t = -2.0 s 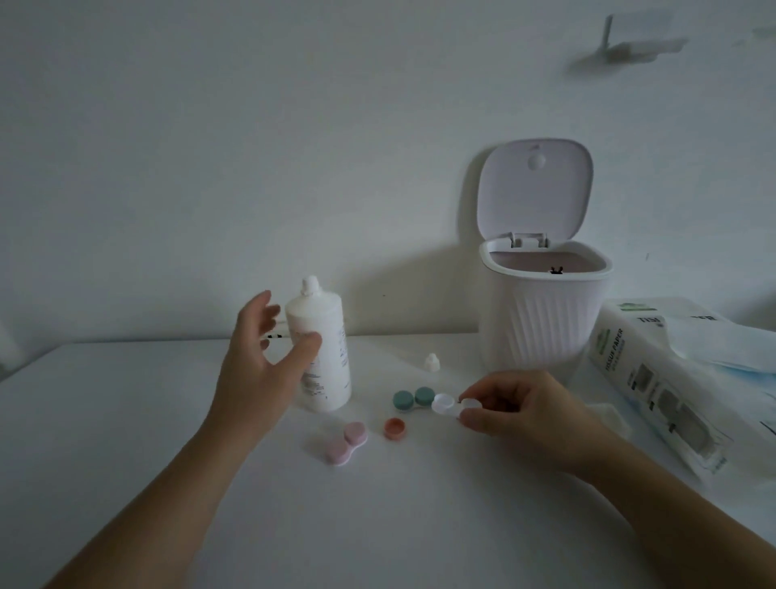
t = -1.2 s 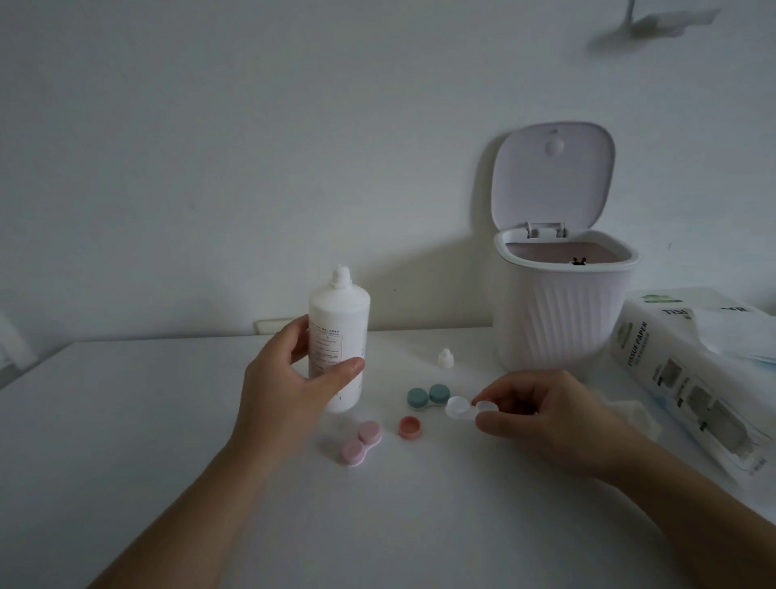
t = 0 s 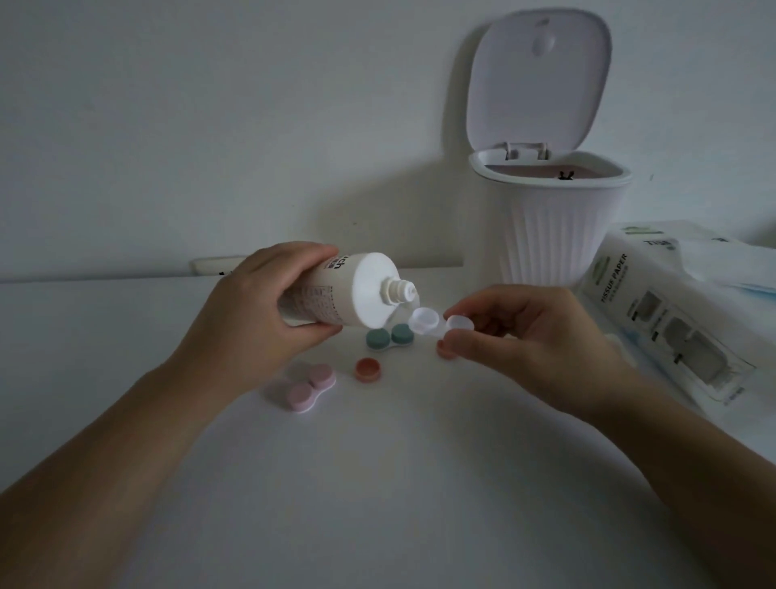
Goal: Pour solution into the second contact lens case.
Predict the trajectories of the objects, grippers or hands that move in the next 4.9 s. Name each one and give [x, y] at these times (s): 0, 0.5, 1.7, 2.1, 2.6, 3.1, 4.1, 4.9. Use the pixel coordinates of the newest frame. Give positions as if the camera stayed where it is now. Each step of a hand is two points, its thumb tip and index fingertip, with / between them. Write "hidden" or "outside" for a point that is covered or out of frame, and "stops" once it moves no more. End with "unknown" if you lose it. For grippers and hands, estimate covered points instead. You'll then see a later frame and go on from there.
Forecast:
white solution bottle: [339, 290] [343, 293] [345, 290] [344, 290] [344, 289] [344, 289] [337, 283] [328, 270]
white contact lens case base: [441, 324] [441, 331] [435, 341] [434, 341] [434, 342] [434, 342] [435, 338] [429, 388]
left hand: [332, 328]/[329, 259] [331, 323]/[336, 258] [318, 305]/[335, 252] [317, 305]/[334, 250] [315, 305]/[335, 252] [314, 305]/[335, 252] [319, 307]/[327, 246] [332, 315]/[315, 241]
right hand: [447, 337]/[446, 325] [444, 343]/[447, 335] [439, 352]/[442, 345] [439, 350]/[442, 347] [436, 350]/[442, 347] [437, 349]/[442, 350] [438, 346]/[441, 343] [438, 395]/[424, 371]

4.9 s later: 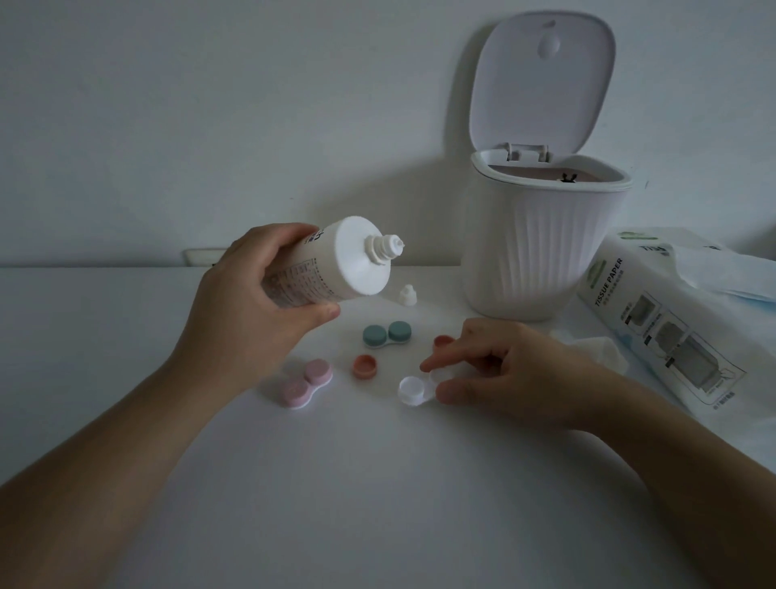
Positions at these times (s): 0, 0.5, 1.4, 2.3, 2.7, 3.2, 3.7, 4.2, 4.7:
white solution bottle: [327, 265] [331, 266] [332, 268] [329, 284] [330, 290] [333, 286] stops
white contact lens case base: [427, 386] [426, 389] [405, 387] [425, 347] [430, 329] [425, 335] stops
left hand: [331, 310]/[316, 234] [335, 314]/[321, 240] [335, 316]/[320, 240] [321, 326]/[321, 252] [323, 325]/[327, 257] [315, 308]/[324, 248] [308, 302]/[325, 247] stops
right hand: [435, 394]/[422, 369] [437, 391]/[431, 358] [409, 416]/[409, 380] [437, 358]/[432, 340] [439, 338]/[436, 319] [436, 344]/[433, 330] stops

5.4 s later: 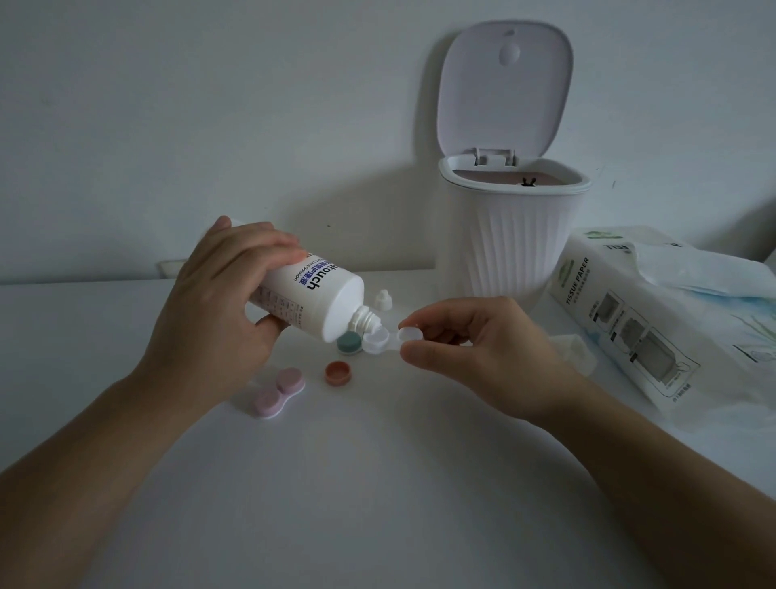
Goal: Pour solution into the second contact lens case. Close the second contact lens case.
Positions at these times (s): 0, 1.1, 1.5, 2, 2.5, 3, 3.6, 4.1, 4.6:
white solution bottle: [303, 290] [296, 281] [297, 283] [260, 259] [252, 270] [244, 264] stops
white contact lens case base: [393, 340] [394, 334] [394, 333] [393, 339] [395, 339] [392, 337] [383, 348] stops
left hand: [281, 313]/[293, 258] [292, 311]/[285, 244] [288, 314]/[289, 236] [289, 294]/[251, 242] [281, 283]/[252, 254] [308, 293]/[280, 233] [371, 369]/[374, 344] [370, 360]/[373, 339] [371, 368]/[370, 346]
right hand: [404, 347]/[403, 340] [406, 342]/[403, 332] [406, 341]/[403, 329] [410, 344]/[400, 327] [410, 343]/[400, 328] [404, 348]/[398, 333] [400, 359]/[387, 338] [409, 349]/[427, 326] [418, 340]/[422, 338]

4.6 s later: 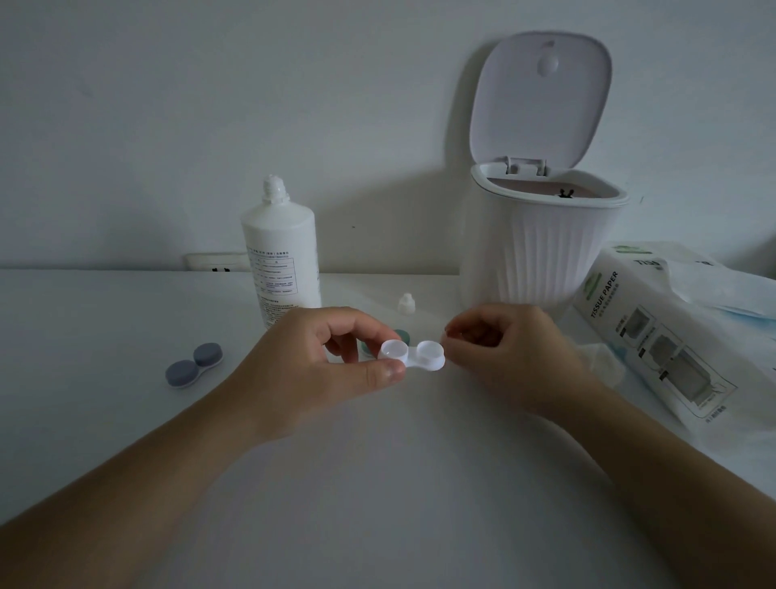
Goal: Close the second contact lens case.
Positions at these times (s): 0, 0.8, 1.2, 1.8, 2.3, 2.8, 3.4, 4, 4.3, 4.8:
right hand: [444, 345]/[449, 344] [437, 358]/[415, 327] [414, 371]/[428, 339] [411, 373]/[410, 333] [417, 365]/[405, 322] [421, 348]/[408, 325] [415, 378]/[419, 328] [422, 361]/[417, 346] [414, 377]/[413, 320] [422, 368]/[413, 343]

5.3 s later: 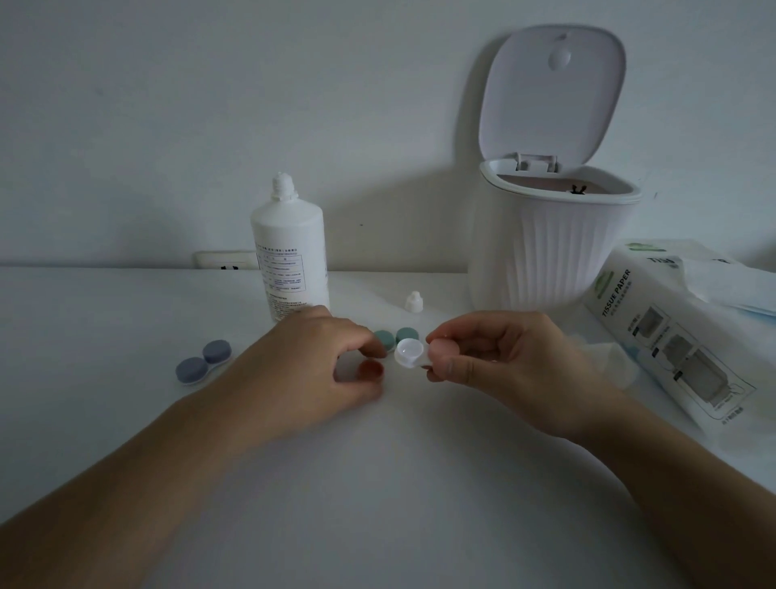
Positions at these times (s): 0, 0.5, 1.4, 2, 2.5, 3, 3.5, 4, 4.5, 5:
white contact lens case base: [426, 355] [428, 354] [425, 351] [423, 350] [423, 351] [421, 352] [422, 353] [421, 355] [418, 362] [416, 368]
salmon lens case cap: [370, 370] [371, 324] [410, 341] [409, 342] [407, 344] [406, 346] [407, 347] [407, 349] [402, 357] [401, 363]
left hand: [385, 375]/[386, 357] [376, 321]/[389, 314] [417, 352]/[409, 335] [413, 356]/[418, 335] [414, 363]/[405, 336] [413, 355]/[401, 337] [411, 362]/[415, 340] [415, 366]/[419, 334] [416, 377]/[408, 364] [413, 385]/[409, 368]
right hand: [428, 363]/[426, 341] [433, 360]/[428, 345] [431, 356]/[425, 346] [433, 353]/[424, 345] [430, 360]/[424, 346] [429, 362]/[424, 346] [429, 363]/[424, 347] [430, 364]/[423, 346] [429, 377]/[418, 355] [428, 379]/[416, 360]

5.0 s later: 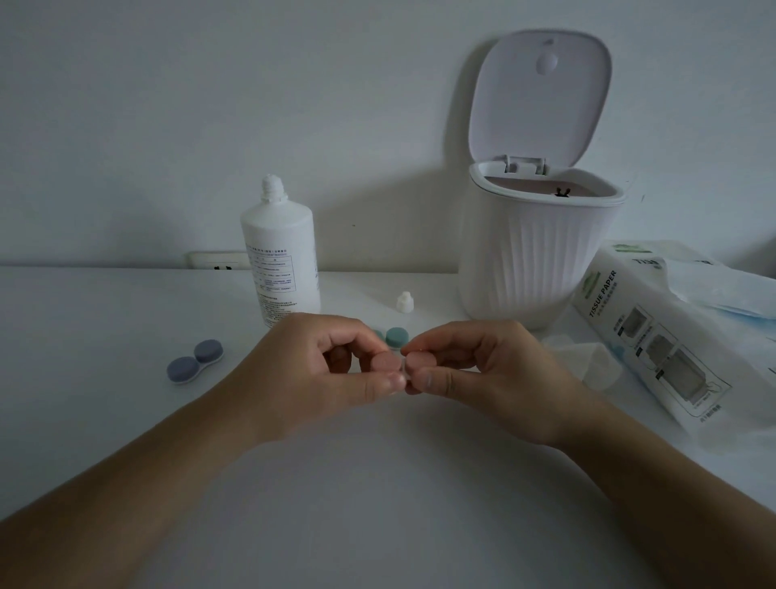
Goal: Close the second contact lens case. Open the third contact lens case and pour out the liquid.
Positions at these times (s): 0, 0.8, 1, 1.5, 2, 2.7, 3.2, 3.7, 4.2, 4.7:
white contact lens case base: [403, 367] [250, 339] [237, 354] hidden hidden [236, 366] stops
salmon lens case cap: [421, 361] [266, 333] [250, 347] hidden hidden [249, 354] stops
salmon lens case cap: [386, 362] [231, 340] [219, 355] [221, 362] [223, 369] stops
pink contact lens case: hidden [302, 388] [302, 388] [302, 388] [363, 381] [391, 395] [390, 397] [400, 407] stops
left hand: [398, 384]/[395, 367] [252, 347]/[237, 340] [241, 365]/[223, 361] [292, 372]/[263, 366] [368, 399]/[362, 374] [393, 424]/[390, 390] [390, 414]/[385, 393] [402, 435]/[391, 399] stops
right hand: [414, 378]/[403, 359] [424, 360]/[424, 355] [420, 362]/[421, 357] [419, 365]/[417, 362] [419, 365]/[415, 361] [393, 408]/[406, 392] [396, 405]/[402, 401] [410, 415]/[399, 399] [405, 412]/[401, 392] [403, 413]/[405, 394]

